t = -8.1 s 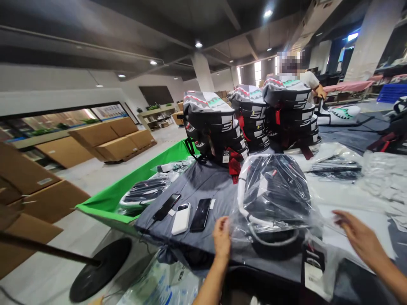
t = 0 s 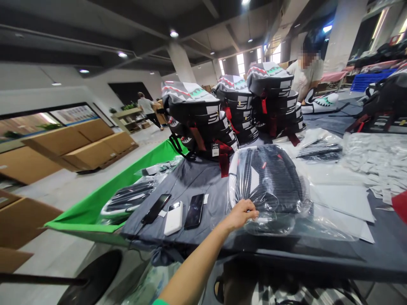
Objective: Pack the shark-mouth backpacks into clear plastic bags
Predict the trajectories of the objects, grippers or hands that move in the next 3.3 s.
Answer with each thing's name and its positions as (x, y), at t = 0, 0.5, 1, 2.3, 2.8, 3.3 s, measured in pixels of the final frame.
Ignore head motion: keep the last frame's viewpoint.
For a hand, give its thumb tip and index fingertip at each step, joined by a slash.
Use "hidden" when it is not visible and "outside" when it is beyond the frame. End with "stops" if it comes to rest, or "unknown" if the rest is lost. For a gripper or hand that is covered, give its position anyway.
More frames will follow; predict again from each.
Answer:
clear plastic bag: (272, 193) (274, 194) (272, 191) (275, 191) (263, 193) (262, 195)
left hand: (259, 214)/(254, 221) (259, 213)/(254, 220) (259, 214)/(254, 219) (238, 213)/(237, 213) stops

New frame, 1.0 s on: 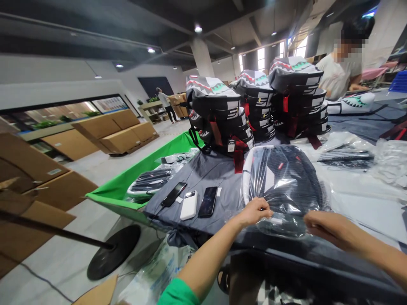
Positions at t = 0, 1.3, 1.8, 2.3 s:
clear plastic bag: (286, 193) (288, 194) (276, 194) (274, 196)
left hand: (273, 214)/(267, 219) (251, 210)/(249, 210) stops

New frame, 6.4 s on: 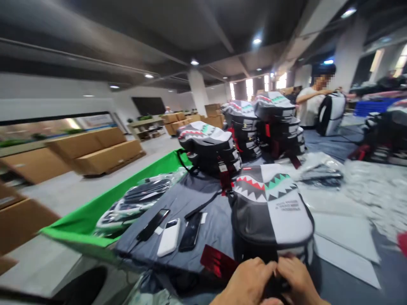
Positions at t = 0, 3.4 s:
black and white shark-mouth backpack: (270, 212) (253, 211)
left hand: (275, 294)/(270, 272) (258, 293)/(259, 278)
right hand: (279, 278)/(276, 283) (298, 273)/(298, 276)

